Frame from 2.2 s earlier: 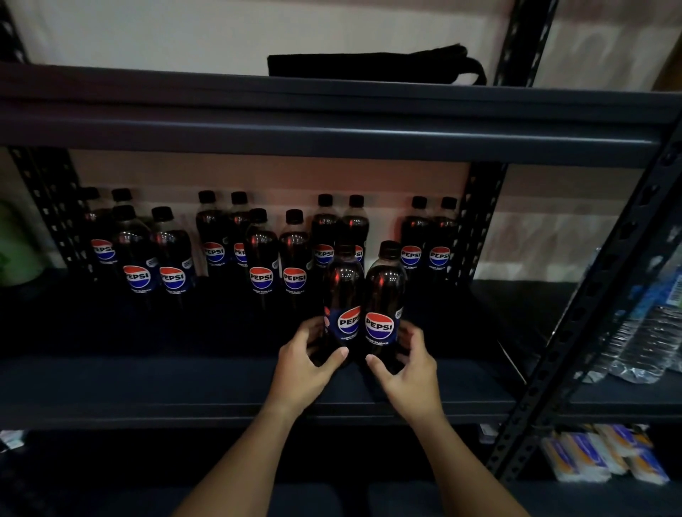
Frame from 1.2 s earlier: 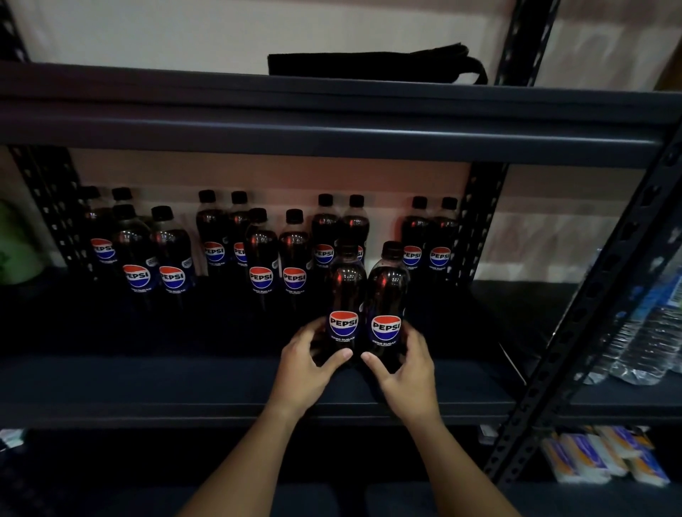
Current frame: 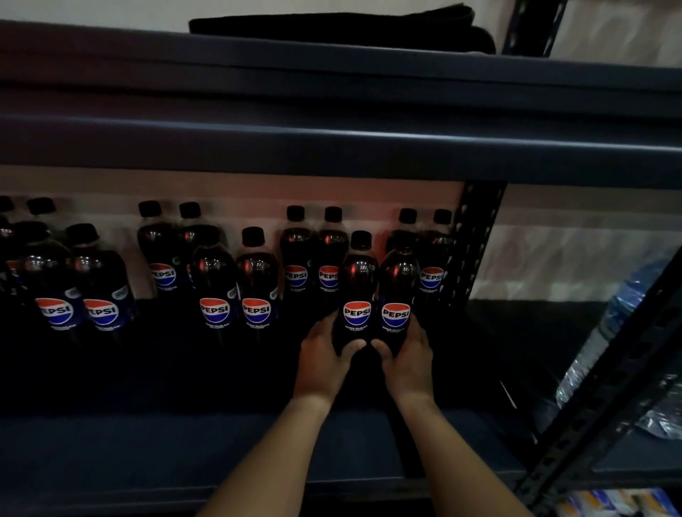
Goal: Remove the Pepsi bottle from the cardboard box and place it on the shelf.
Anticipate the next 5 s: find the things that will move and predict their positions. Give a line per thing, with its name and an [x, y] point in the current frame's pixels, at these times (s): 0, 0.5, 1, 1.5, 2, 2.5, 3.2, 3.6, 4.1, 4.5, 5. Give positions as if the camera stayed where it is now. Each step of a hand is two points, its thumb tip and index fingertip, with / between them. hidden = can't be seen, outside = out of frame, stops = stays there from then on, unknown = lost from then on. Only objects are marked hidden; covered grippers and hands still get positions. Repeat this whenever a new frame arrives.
left hand: [362, 340]/[340, 309] [363, 340]/[332, 307] [356, 403]/[348, 378] outside outside outside outside outside outside outside outside
right hand: [377, 341]/[405, 309] [375, 346]/[411, 312] [368, 407]/[395, 369] outside outside outside outside outside outside outside outside

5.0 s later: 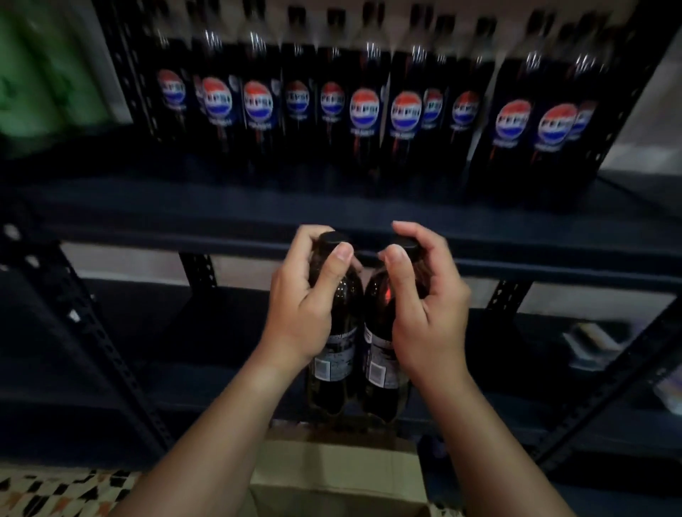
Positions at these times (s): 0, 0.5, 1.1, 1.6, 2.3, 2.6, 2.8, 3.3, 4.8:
Pepsi bottle: [334, 327] outside [348, 14] [352, 28] [354, 53] [351, 86] [348, 90] [348, 90] [356, 92]
Pepsi bottle: [388, 332] outside [422, 9] [413, 32] [415, 67] [410, 85] [408, 83] [409, 90] [411, 93]
left hand: [343, 243]/[345, 246] outside outside outside [370, 122]/[332, 62] [359, 153]/[332, 123] [355, 155]/[334, 129] [364, 159]/[327, 126] [359, 159]/[334, 137]
right hand: [397, 251]/[398, 228] outside outside outside [373, 132]/[428, 88] [373, 163]/[418, 129] [378, 165]/[419, 126] [370, 167]/[419, 133] [383, 174]/[420, 139]

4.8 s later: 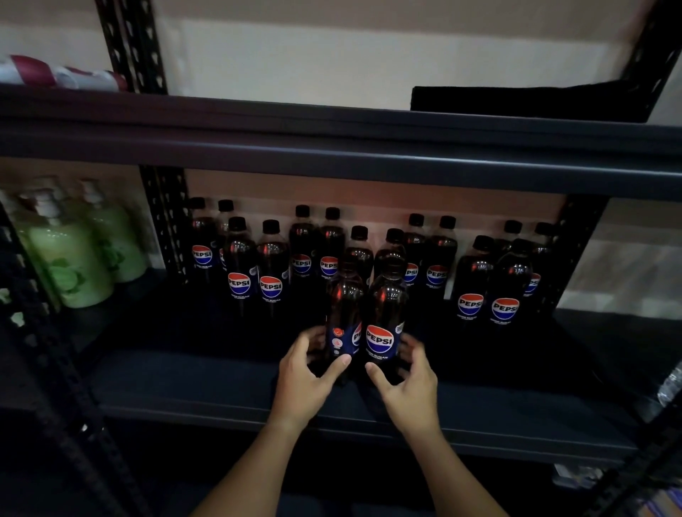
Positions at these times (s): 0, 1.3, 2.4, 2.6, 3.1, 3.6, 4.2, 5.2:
Pepsi bottle: [344, 323] [343, 323] [302, 301] [300, 300] [301, 301] [291, 298] stops
Pepsi bottle: [385, 325] [385, 326] [340, 304] [339, 304] [338, 303] [325, 295] stops
left hand: [348, 358]/[329, 332] [357, 360]/[326, 324] [310, 335]/[287, 304] [309, 335]/[289, 306] [305, 342]/[283, 306] [297, 373]/[283, 343] outside outside
right hand: [367, 366]/[395, 335] [365, 362]/[393, 330] [312, 339]/[345, 311] [311, 338]/[345, 310] [315, 345]/[350, 309] [315, 382]/[337, 348] outside outside

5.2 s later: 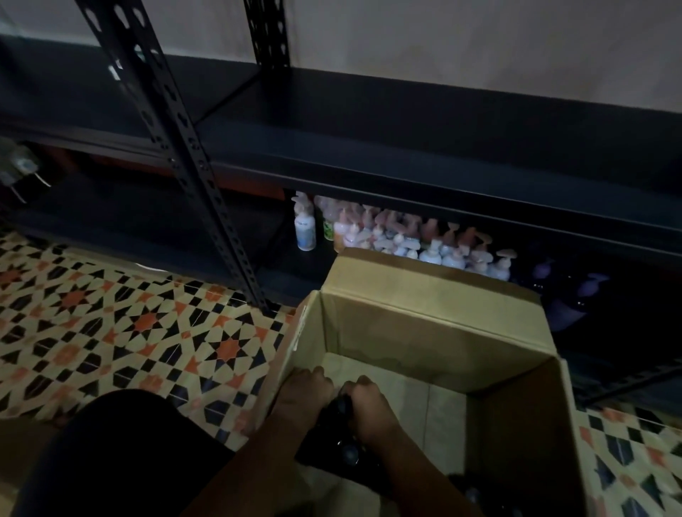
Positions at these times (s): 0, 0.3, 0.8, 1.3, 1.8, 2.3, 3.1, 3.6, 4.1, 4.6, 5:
Pepsi bottle: [317, 414] [318, 413] [338, 390] [390, 455] [609, 448] hidden hidden hidden hidden hidden hidden
Pepsi bottle: [342, 416] [344, 414] [374, 396] [460, 407] [613, 372] outside hidden hidden hidden hidden hidden
left hand: [321, 387]/[318, 382] [315, 384]/[318, 378] [350, 358]/[352, 340] [402, 280]/[390, 280] [527, 173]/[482, 178] outside unknown
right hand: [349, 406]/[345, 397] [342, 405]/[341, 399] [368, 375]/[372, 363] [451, 306]/[454, 277] [619, 214]/[633, 153] outside unknown

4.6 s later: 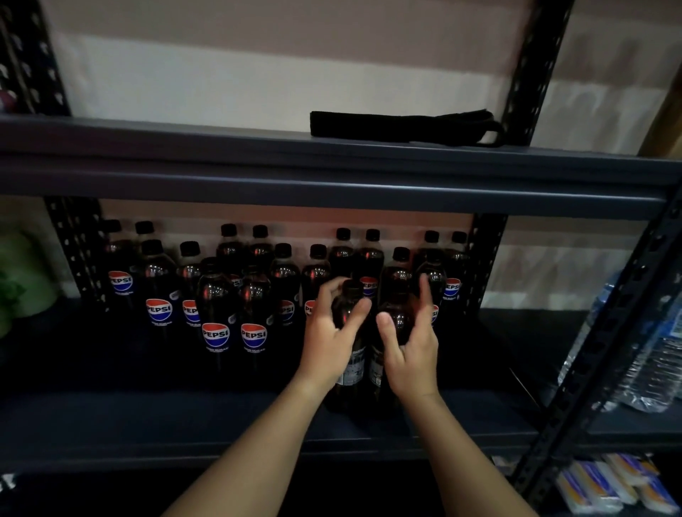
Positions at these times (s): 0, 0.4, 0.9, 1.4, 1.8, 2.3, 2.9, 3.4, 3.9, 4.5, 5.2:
Pepsi bottle: [351, 348] [350, 346] [347, 345] [348, 345] [350, 346] [352, 347] [356, 344] [357, 344] [356, 344] [385, 339] [460, 329]
Pepsi bottle: [389, 353] [393, 352] [391, 351] [392, 353] [393, 353] [393, 352] [397, 351] [399, 350] [399, 350] [424, 340] [495, 329]
left hand: [368, 302]/[352, 282] [363, 381]/[335, 342] [354, 379]/[338, 342] [355, 384]/[333, 342] [351, 388]/[334, 349] [357, 395]/[335, 352] [359, 396]/[340, 349] [364, 398]/[340, 350] [364, 395]/[340, 348] [391, 390]/[367, 344] [458, 376]/[426, 333]
right hand: [383, 311]/[421, 276] [363, 385]/[402, 343] [368, 390]/[397, 355] [364, 392]/[394, 357] [365, 393]/[398, 360] [370, 393]/[399, 361] [373, 390]/[402, 359] [375, 390]/[406, 363] [374, 390]/[406, 361] [402, 378]/[429, 349] [469, 363]/[495, 336]

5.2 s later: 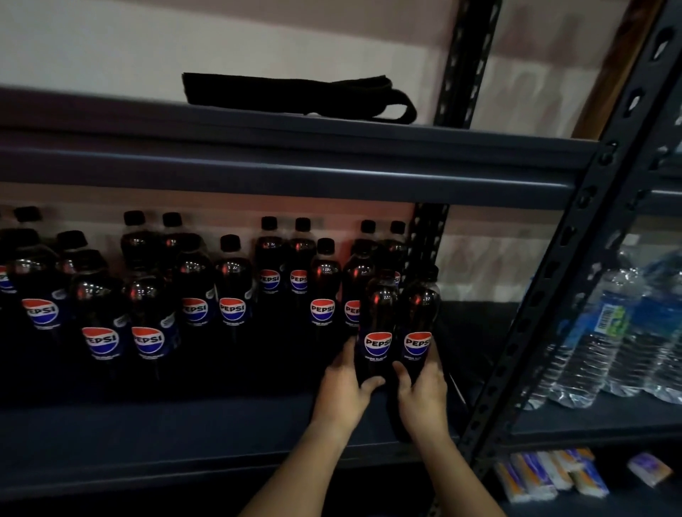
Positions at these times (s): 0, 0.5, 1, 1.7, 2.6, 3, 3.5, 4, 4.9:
left hand: [383, 377]/[354, 331] [392, 372]/[365, 330] [391, 371]/[365, 327] [355, 446]/[362, 433] outside outside outside outside outside
right hand: [396, 363]/[425, 333] [408, 361]/[432, 331] [407, 360]/[442, 333] [368, 446]/[381, 419] outside outside outside outside outside

